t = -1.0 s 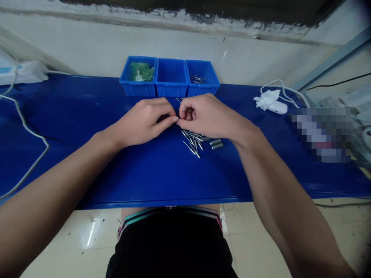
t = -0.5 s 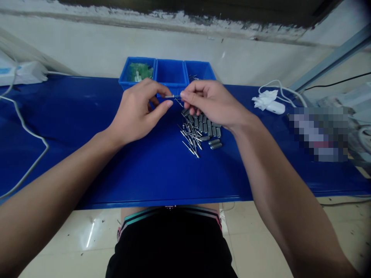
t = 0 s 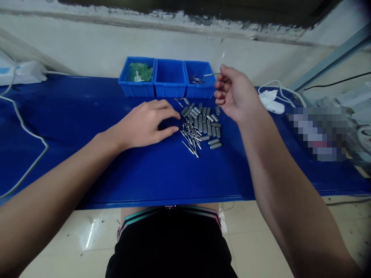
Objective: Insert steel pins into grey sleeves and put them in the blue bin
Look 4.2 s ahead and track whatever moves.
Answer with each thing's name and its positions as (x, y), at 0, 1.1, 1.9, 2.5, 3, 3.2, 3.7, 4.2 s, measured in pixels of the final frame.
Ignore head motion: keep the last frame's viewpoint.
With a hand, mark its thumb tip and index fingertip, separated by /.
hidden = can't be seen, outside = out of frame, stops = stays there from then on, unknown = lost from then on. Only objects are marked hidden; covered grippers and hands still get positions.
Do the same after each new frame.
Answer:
steel pin: hidden (177, 130) (169, 107) (179, 84) (202, 80) (202, 80) hidden hidden
steel pin: hidden (179, 139) (179, 139) (179, 139) (179, 139) (180, 139) (171, 122) (171, 107)
left hand: (181, 129)/(179, 120) (174, 128)/(174, 131) (170, 105)/(173, 93) (174, 104)/(175, 87) (185, 143)/(186, 132) (183, 139)/(185, 136) (166, 125)/(167, 127) (171, 109)/(169, 111)
right hand: (218, 62)/(221, 78) (192, 81)/(195, 90) (168, 114)/(168, 109) (182, 82)/(179, 69) (214, 63)/(217, 81) (210, 69)/(210, 84) (179, 103)/(180, 101) (170, 99)/(178, 105)

